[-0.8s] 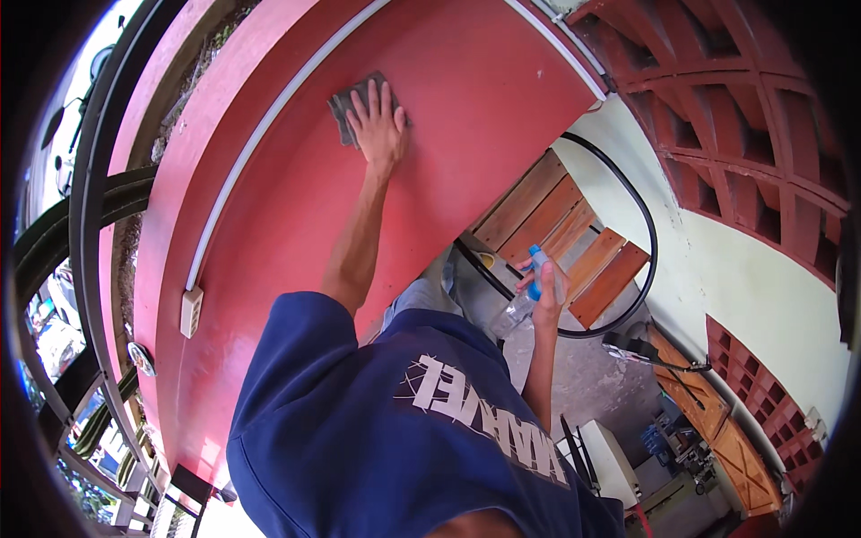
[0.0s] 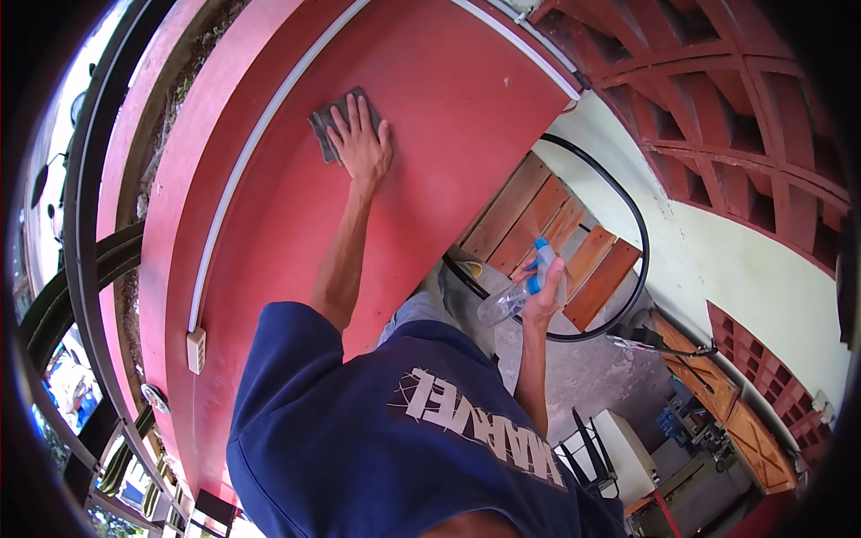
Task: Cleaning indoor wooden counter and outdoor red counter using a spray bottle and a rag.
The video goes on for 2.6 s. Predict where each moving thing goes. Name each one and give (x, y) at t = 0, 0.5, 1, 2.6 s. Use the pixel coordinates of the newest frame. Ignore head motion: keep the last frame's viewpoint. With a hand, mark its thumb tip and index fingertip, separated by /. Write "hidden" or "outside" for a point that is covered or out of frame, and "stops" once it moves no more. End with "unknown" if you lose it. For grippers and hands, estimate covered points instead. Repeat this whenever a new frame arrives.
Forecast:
dark gray rag: (342, 124) (353, 98) (487, 129) (490, 65)
left hand: (385, 120)/(361, 97) (378, 107)/(376, 80) (506, 160)/(514, 129) (497, 89)/(516, 71)
right hand: (563, 260)/(531, 255) (565, 252)/(534, 251) (573, 251)/(543, 250) (587, 283)/(550, 272)

